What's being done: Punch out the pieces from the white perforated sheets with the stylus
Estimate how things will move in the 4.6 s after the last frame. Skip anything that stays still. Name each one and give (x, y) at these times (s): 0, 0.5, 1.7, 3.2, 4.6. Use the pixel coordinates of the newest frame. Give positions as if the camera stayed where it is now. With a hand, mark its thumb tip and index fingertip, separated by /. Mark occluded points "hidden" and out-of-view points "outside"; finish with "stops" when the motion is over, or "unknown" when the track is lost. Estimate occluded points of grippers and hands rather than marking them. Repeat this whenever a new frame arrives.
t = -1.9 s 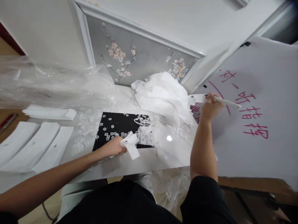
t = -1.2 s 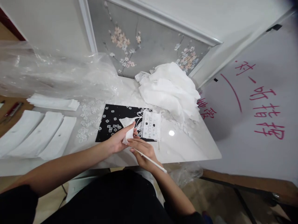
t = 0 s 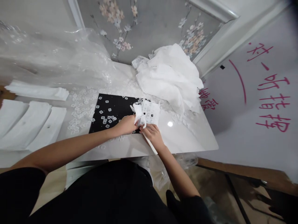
white stylus: (149, 142) (154, 142) hidden (162, 130) (160, 124)
bunch of white punched pieces: (137, 113) (132, 114) (128, 119) (134, 113) (136, 114)
left hand: (138, 127)/(137, 125) (140, 126)/(136, 124) (139, 114)/(137, 121) (140, 125)/(137, 120) (138, 124)/(137, 118)

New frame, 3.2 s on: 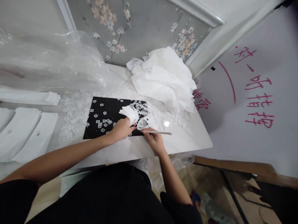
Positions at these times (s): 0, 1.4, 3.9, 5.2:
white stylus: (158, 132) (156, 125) (141, 133) (151, 112)
bunch of white punched pieces: (130, 115) (132, 116) (103, 128) (80, 122)
left hand: (136, 127)/(133, 123) (134, 127)/(133, 121) (112, 124)/(114, 125) (71, 129)/(75, 125)
right hand: (145, 131)/(142, 130) (143, 126)/(141, 124) (113, 133)/(109, 131) (94, 119)/(89, 117)

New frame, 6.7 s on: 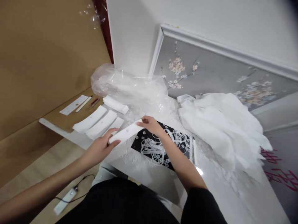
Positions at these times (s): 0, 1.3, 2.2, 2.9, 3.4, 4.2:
stack of white strips: (115, 125) (148, 166) (165, 180) (162, 176) (159, 175) (162, 165)
left hand: (119, 139)/(118, 130) (127, 160)/(130, 155) (134, 167)/(144, 160) (147, 175)/(152, 163) (143, 169)/(148, 161) (144, 163)/(143, 154)
right hand: (137, 123)/(140, 123) (159, 173)/(158, 164) (175, 193)/(176, 184) (161, 186)/(167, 173) (162, 182)/(166, 171) (170, 168)/(173, 157)

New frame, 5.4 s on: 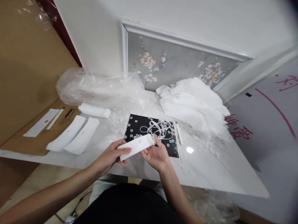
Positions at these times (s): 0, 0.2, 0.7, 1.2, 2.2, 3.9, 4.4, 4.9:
stack of white strips: (136, 146) (135, 143) (151, 113) (171, 93) (139, 121) hidden hidden hidden
clear plastic bag: (100, 90) (100, 90) (100, 90) (100, 90) (99, 88) (108, 88) (106, 90) (105, 90)
left hand: (133, 149)/(128, 150) (132, 147)/(127, 147) (163, 158)/(165, 135) (179, 140)/(179, 119) (109, 88)/(113, 81) (114, 89)/(112, 89) (110, 92)/(110, 94) (111, 95)/(110, 95)
right hand: (153, 135)/(146, 138) (145, 135)/(143, 134) (155, 108)/(155, 105) (180, 89)/(180, 87) (134, 116)/(133, 109) unknown

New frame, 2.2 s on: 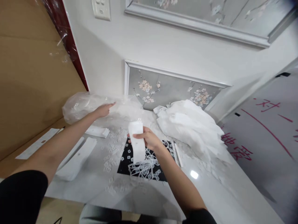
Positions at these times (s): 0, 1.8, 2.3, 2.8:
clear plastic bag: (102, 109) (110, 107) (108, 109) (106, 109)
left hand: (111, 109)/(115, 102) (115, 108)/(113, 109) (112, 111)/(111, 113) (112, 114)/(111, 114)

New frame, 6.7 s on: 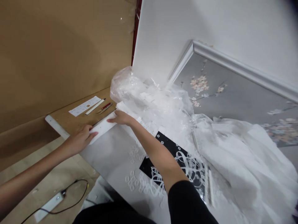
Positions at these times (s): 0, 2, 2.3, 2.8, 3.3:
stack of white strips: (129, 112) (129, 112) (130, 113) (128, 115) (117, 124)
left hand: (98, 133)/(95, 129) (135, 107)/(135, 108) (133, 114)/(137, 114) (131, 119)/(131, 114) (112, 129)/(115, 120)
right hand: (107, 121)/(110, 116) (141, 88)/(140, 88) (138, 118)/(141, 123) (129, 122)/(135, 117) (127, 129)/(127, 117)

